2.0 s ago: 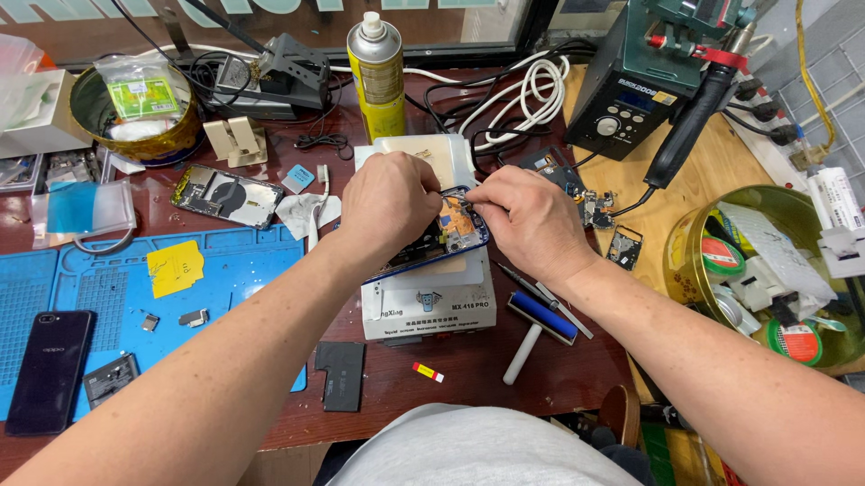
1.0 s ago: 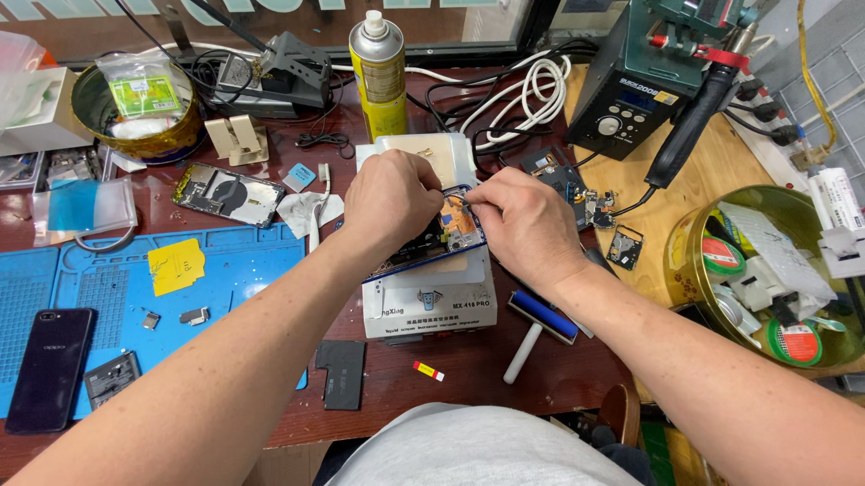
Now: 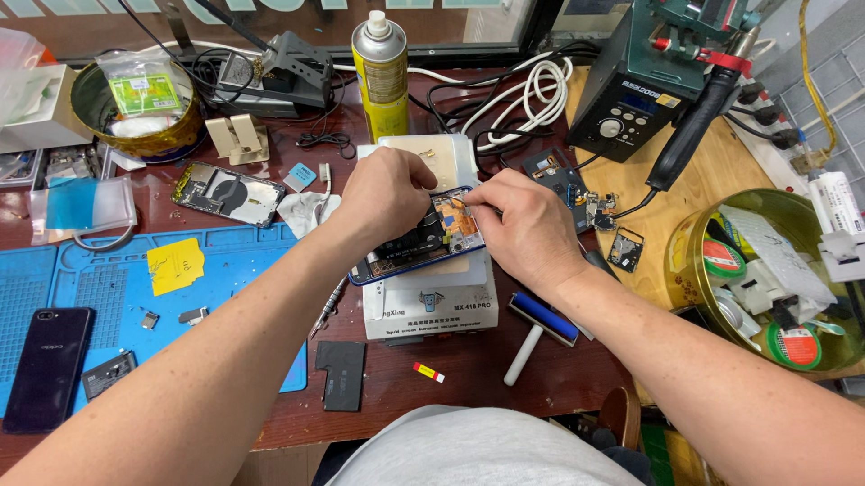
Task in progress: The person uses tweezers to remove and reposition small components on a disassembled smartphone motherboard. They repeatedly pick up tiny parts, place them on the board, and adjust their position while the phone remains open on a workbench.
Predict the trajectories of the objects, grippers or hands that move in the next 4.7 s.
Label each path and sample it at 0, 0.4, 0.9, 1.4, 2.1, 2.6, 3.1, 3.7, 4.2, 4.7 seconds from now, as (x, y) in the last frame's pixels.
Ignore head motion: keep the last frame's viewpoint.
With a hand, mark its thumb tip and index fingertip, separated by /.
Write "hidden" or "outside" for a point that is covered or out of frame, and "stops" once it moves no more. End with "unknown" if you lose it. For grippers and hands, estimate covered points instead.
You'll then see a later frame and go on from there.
curved metal tweezers: (456, 198) (455, 198) (453, 198) (459, 193) (460, 194) (464, 184) (444, 199) (471, 170) (467, 168) (455, 166)
left hand: (419, 195)/(430, 183) (418, 195)/(433, 188) (416, 198)/(433, 189) (414, 198)/(431, 188) (416, 200)/(431, 191) (402, 202)/(406, 176) (405, 208)/(402, 196) (441, 265)/(406, 190) (439, 269)/(410, 205) (436, 268)/(412, 197)
right hand: (475, 208)/(471, 203) (473, 204)/(470, 199) (472, 204)/(468, 198) (475, 204)/(473, 198) (476, 203)/(473, 196) (479, 193)/(478, 183) (465, 204)/(459, 200) (481, 181)/(480, 171) (458, 189)/(439, 172) (455, 193)/(434, 185)

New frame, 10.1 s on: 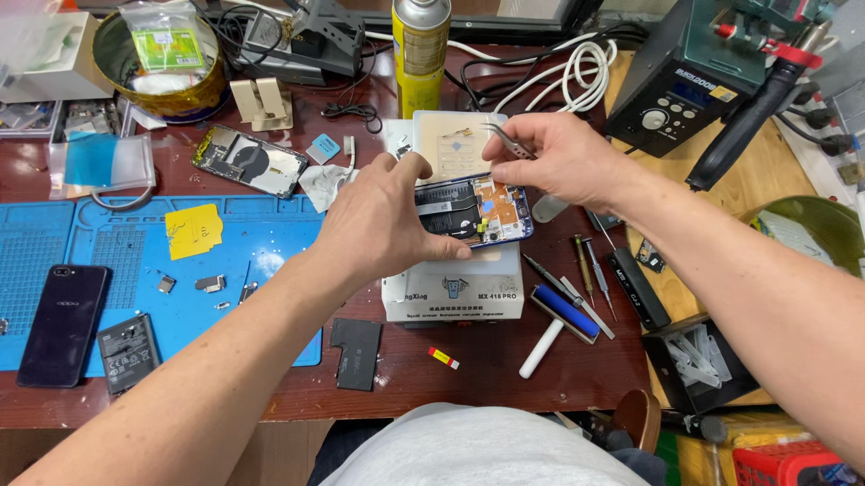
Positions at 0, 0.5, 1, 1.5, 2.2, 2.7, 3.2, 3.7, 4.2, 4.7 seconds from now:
open blue-framed smartphone: (459, 216) (452, 221) (455, 218) (481, 185) (488, 190) (484, 202) (480, 209) (485, 199) (446, 223) (446, 227)
curved metal tweezers: (511, 142) (526, 140) (530, 133) (577, 74) (595, 62) (569, 89) (562, 99) (571, 78) (518, 174) (516, 192)
left hand: (464, 262)/(422, 177) (425, 183)/(430, 192) (423, 176)/(430, 190) (424, 148)/(448, 157) (440, 152)/(484, 151) (449, 163)/(483, 154) (450, 168)/(483, 164) (447, 162)/(483, 153) (432, 189)/(444, 189) (438, 195)/(421, 195)
right hand: (495, 172)/(488, 160) (505, 171)/(496, 159) (505, 159)/(499, 151) (555, 93)/(533, 103) (570, 81)/(546, 91) (527, 133)/(529, 124) (523, 146)/(534, 141) (522, 114)/(524, 114) (510, 187)/(504, 174) (508, 205)/(502, 187)

